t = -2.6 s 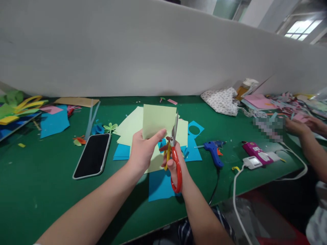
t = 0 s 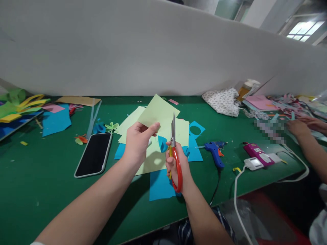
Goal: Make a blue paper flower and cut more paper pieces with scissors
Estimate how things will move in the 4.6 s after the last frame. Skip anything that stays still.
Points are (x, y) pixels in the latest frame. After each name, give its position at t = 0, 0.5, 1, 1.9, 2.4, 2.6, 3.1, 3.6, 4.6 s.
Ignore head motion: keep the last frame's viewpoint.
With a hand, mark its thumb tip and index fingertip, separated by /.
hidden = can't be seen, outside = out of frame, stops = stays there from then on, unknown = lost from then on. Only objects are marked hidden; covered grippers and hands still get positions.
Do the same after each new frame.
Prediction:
small light green paper piece: (159, 116) (156, 113) (158, 119) (156, 119) (156, 115) (156, 112) (147, 115) (156, 119) (157, 122)
left hand: (159, 124)/(154, 125) (155, 120)/(151, 123) (166, 129)/(164, 127) (165, 130)/(161, 130) (160, 126)/(157, 121) (157, 124)/(155, 119) (158, 121)/(156, 116) (166, 130)/(163, 126) (167, 130)/(164, 124)

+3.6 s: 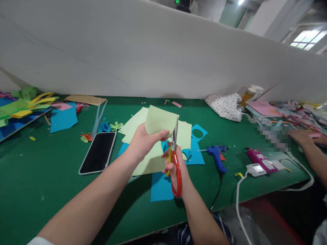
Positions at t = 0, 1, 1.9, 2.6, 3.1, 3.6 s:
small light green paper piece: (161, 121) (162, 124) (163, 123) (162, 115) (159, 113) (161, 121)
left hand: (171, 131)/(168, 127) (171, 132)/(168, 126) (172, 132)/(168, 127) (165, 126)/(160, 119) (158, 120)/(154, 113) (170, 131)/(165, 125)

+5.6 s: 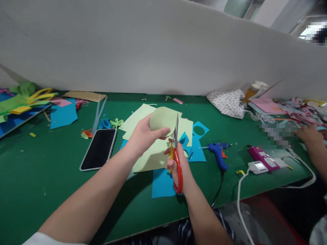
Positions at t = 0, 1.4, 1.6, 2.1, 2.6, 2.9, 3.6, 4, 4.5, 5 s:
small light green paper piece: (163, 120) (155, 118) (159, 121) (159, 122) (155, 118) (159, 122) (156, 118) (158, 119) (161, 121) (158, 119)
left hand: (172, 128)/(169, 119) (161, 118)/(157, 108) (166, 123)/(161, 112) (166, 123)/(161, 108) (161, 119)/(150, 99) (166, 125)/(158, 102) (162, 121)/(153, 100) (163, 122)/(155, 101) (166, 126)/(160, 105) (163, 123)/(156, 103)
right hand: (164, 156)/(168, 140) (158, 158)/(164, 147) (163, 157)/(167, 143) (162, 156)/(166, 146) (159, 158)/(164, 146) (163, 157)/(167, 142) (162, 156)/(166, 146) (164, 158)/(167, 142) (167, 156)/(168, 144) (166, 150)/(167, 146)

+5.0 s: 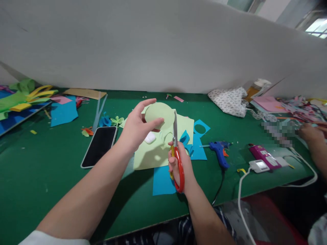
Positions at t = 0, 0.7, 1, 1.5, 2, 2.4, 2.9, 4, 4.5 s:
small light green paper piece: (159, 116) (154, 124) (160, 124) (161, 126) (160, 126) (158, 123) (156, 119) (156, 123) (153, 121)
left hand: (163, 120)/(157, 100) (160, 126)/(154, 112) (167, 126)/(161, 112) (167, 128)/(163, 112) (166, 127)/(160, 111) (164, 126)/(159, 110) (159, 121)/(153, 106) (163, 123)/(156, 107) (160, 121)/(152, 105)

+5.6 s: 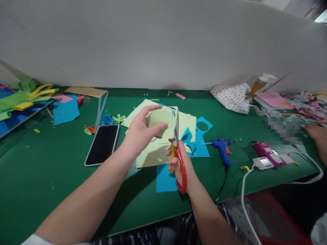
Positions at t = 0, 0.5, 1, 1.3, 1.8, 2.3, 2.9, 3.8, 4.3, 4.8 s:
scissors with red and yellow handles: (177, 150) (177, 150) (176, 150) (176, 151) (181, 147) (186, 146) (195, 144) (180, 151) stops
small light green paper piece: (161, 122) (160, 122) (157, 119) (156, 120) (161, 129) (167, 142) (171, 141) (163, 124) stops
left hand: (167, 124)/(163, 108) (166, 123)/(161, 106) (164, 122)/(158, 104) (164, 120)/(157, 104) (165, 131)/(163, 108) (169, 144)/(172, 121) (179, 139)/(177, 124) (170, 124)/(163, 104) stops
right hand: (175, 140)/(169, 140) (168, 154)/(169, 143) (165, 154)/(168, 143) (165, 154)/(168, 144) (172, 147)/(174, 139) (172, 150)/(178, 140) (181, 143)/(189, 137) (168, 156)/(172, 140) (166, 156)/(171, 141) (168, 153)/(171, 143)

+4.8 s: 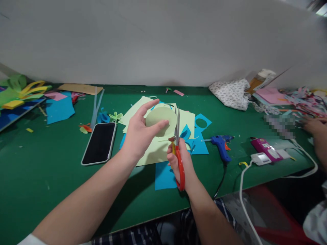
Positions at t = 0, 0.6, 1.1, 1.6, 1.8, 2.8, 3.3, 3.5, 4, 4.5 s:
scissors with red and yellow handles: (177, 148) (175, 148) (175, 149) (176, 149) (176, 149) (176, 149) (175, 149) (175, 149) (183, 146) (196, 140)
small light green paper piece: (160, 121) (156, 117) (157, 119) (158, 120) (157, 118) (157, 119) (155, 117) (154, 116) (163, 127) (169, 142)
left hand: (167, 121)/(160, 100) (163, 118)/(153, 96) (163, 119)/(155, 98) (163, 121)/(157, 98) (162, 120)/(156, 97) (162, 121)/(157, 98) (161, 119)/(154, 96) (160, 118)/(152, 94) (164, 123)/(166, 112) (172, 147)/(177, 130)
right hand: (167, 150)/(169, 140) (162, 153)/(167, 144) (164, 157)/(167, 142) (165, 153)/(168, 143) (163, 153)/(167, 144) (163, 155)/(167, 142) (161, 153)/(166, 144) (161, 154)/(167, 144) (177, 140)/(174, 141) (182, 141)/(189, 132)

